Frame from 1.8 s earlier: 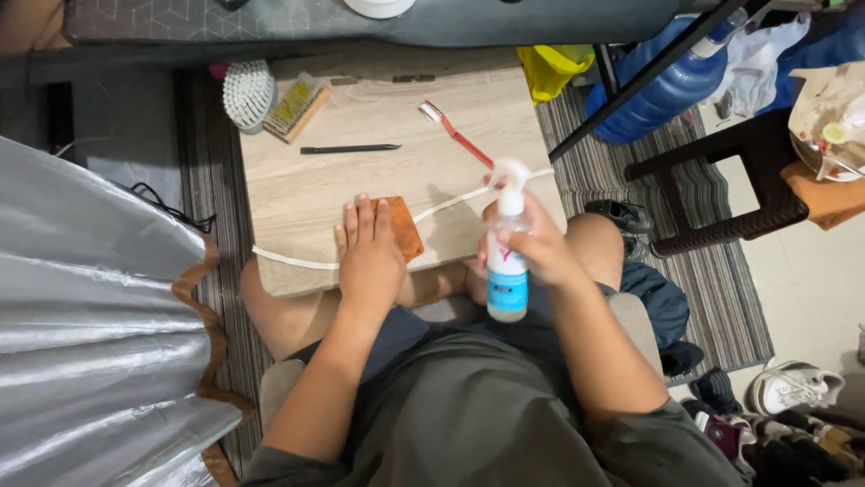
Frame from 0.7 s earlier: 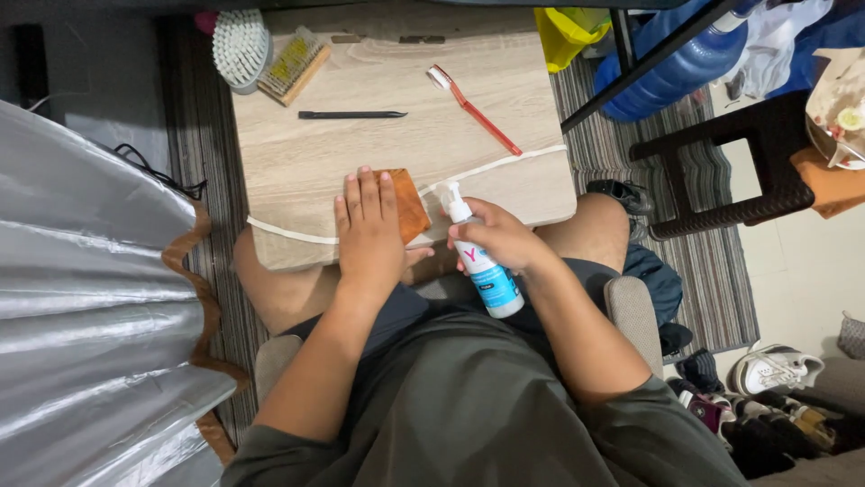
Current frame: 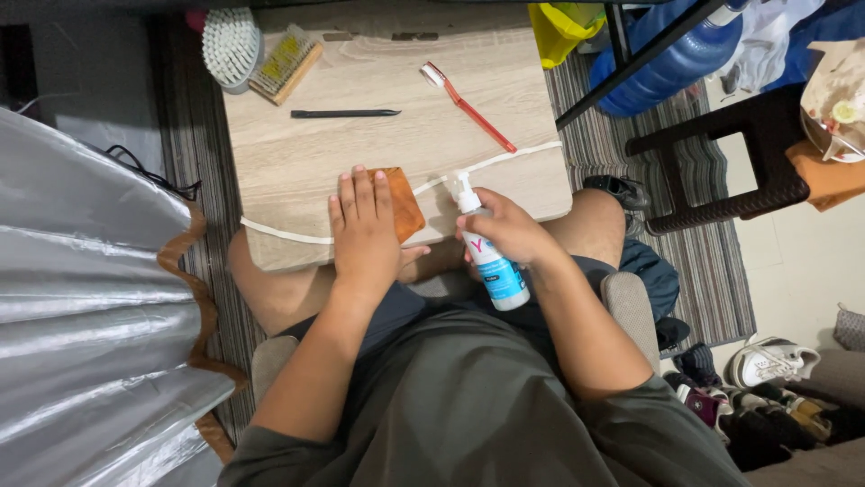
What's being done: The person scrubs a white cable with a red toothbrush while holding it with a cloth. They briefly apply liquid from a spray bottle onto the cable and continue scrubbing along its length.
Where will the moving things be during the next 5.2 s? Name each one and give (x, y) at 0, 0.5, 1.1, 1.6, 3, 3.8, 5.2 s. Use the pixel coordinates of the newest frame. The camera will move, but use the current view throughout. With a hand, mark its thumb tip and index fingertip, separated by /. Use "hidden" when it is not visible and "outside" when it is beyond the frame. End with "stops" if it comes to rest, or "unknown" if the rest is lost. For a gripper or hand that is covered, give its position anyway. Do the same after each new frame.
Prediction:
white spray bottle with blue label: (488, 253) (495, 247) (536, 42) (525, 56) stops
red toothbrush: (469, 110) (469, 110) (469, 110) (469, 110) (457, 209) (441, 217) (476, 191)
left hand: (427, 258)/(380, 175) (426, 259)/(381, 174) (390, 218)/(379, 169) (399, 243)/(377, 173) (400, 244)/(381, 171) (402, 244)/(381, 172) (397, 240)/(379, 173)
right hand: (458, 224)/(447, 205) (465, 217)/(458, 196) (522, 18)/outside (519, 76)/(572, 53) (471, 235)/(468, 215) (459, 250)/(443, 221) (487, 218)/(482, 201)

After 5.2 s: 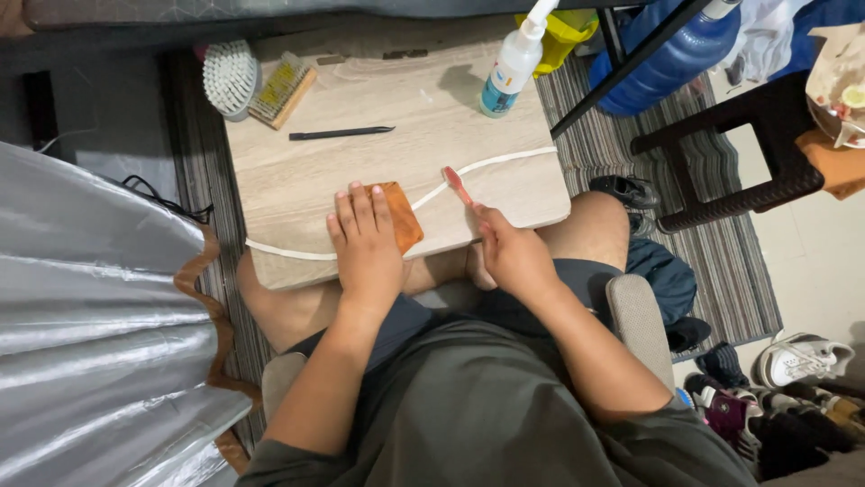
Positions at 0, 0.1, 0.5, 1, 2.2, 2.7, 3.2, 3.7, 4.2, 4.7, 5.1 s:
red toothbrush: (470, 204) (459, 212) (468, 211) (451, 214) (446, 233) (462, 211) (454, 220) (444, 228) (442, 233) (454, 218) (450, 222)
left hand: (397, 255)/(375, 191) (400, 259)/(376, 191) (395, 252)/(393, 191) stops
right hand: (483, 229)/(478, 213) (475, 245)/(469, 228) (479, 238)/(474, 220) (465, 245)/(458, 226) (459, 254)/(455, 239) (473, 229)/(471, 221) (463, 239)/(459, 230) (455, 247)/(449, 236) (451, 250)/(445, 238) (468, 238)/(461, 228) (460, 242)/(458, 233)

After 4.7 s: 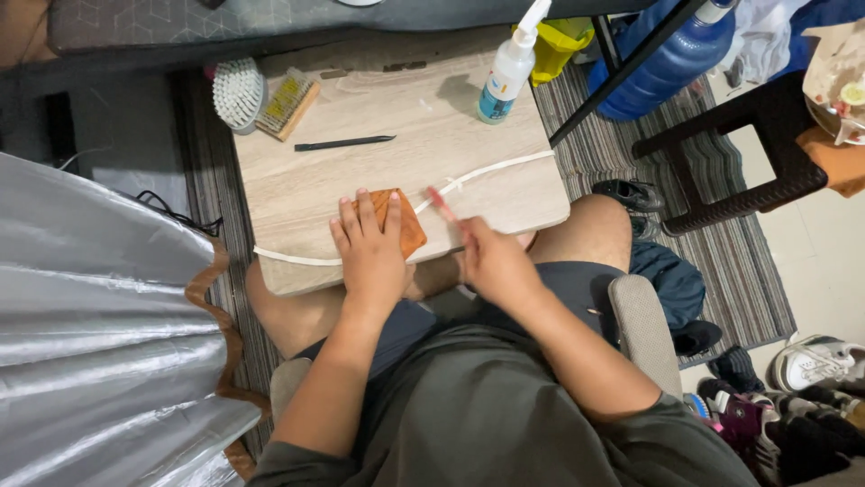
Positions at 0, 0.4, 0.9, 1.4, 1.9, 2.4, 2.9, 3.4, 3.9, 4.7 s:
red toothbrush: (454, 222) (450, 226) (444, 234) (477, 206) (457, 222) (443, 231) (453, 219) (466, 214) (454, 217) (463, 213)
right hand: (468, 241)/(462, 232) (461, 245)/(459, 236) (455, 251)/(452, 242) (488, 225)/(486, 214) (470, 239)/(470, 231) (459, 250)/(456, 240) (468, 241)/(466, 232) (479, 232)/(477, 222) (468, 236)/(465, 226) (475, 233)/(473, 221)

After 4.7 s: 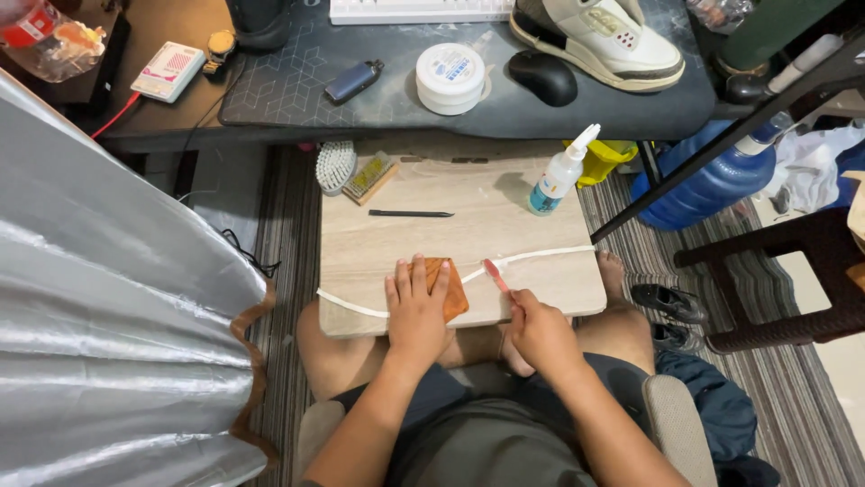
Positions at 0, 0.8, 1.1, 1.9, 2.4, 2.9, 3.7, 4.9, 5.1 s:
red toothbrush: (506, 289) (509, 287) (490, 296) (502, 293) (485, 304) (490, 299) (487, 300) (482, 304) (503, 290)
right hand: (515, 309)/(514, 299) (518, 309)/(517, 297) (499, 318)/(499, 306) (513, 311)/(511, 302) (495, 323)/(492, 313) (501, 320)/(499, 312) (495, 317)/(493, 307) (488, 322)/(486, 311) (510, 308)/(509, 299)

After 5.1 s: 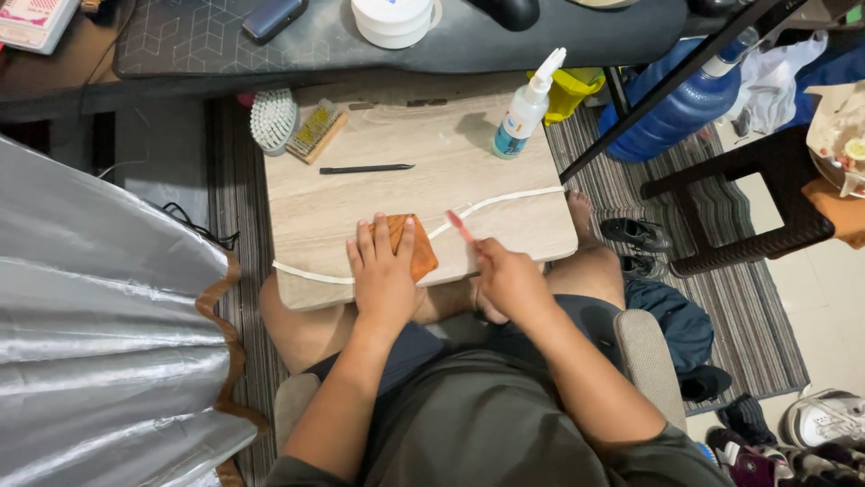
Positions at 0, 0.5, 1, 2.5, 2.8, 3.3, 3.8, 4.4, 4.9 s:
red toothbrush: (473, 242) (454, 258) (476, 240) (455, 256) (487, 229) (462, 250) (456, 262) (452, 260) (482, 231)
right hand: (481, 260)/(480, 251) (462, 277)/(461, 266) (486, 264)/(486, 253) (462, 276)/(462, 264) (495, 252)/(495, 236) (470, 266)/(468, 253) (464, 282)/(463, 268) (460, 277)/(458, 266) (486, 253)/(490, 239)

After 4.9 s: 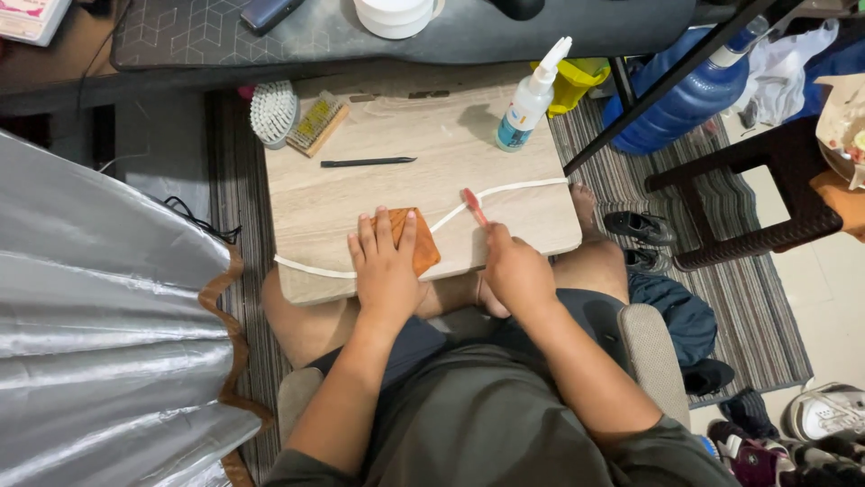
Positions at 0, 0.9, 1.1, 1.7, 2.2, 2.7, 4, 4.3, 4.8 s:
red toothbrush: (485, 225) (456, 251) (464, 242) (456, 252) (463, 242) (486, 227) (482, 231) (461, 250) (486, 227)
left hand: (421, 286)/(411, 215) (421, 282)/(412, 214) (421, 280)/(412, 214) (443, 262)/(412, 215) (422, 255)/(418, 218) (419, 259)/(414, 217) stops
right hand: (490, 246)/(494, 232) (464, 269)/(462, 256) (474, 259)/(472, 247) (461, 267)/(459, 257) (472, 262)/(470, 243) (492, 245)/(492, 237) (490, 250)/(489, 242) (470, 268)/(466, 258) (496, 244)/(495, 237)

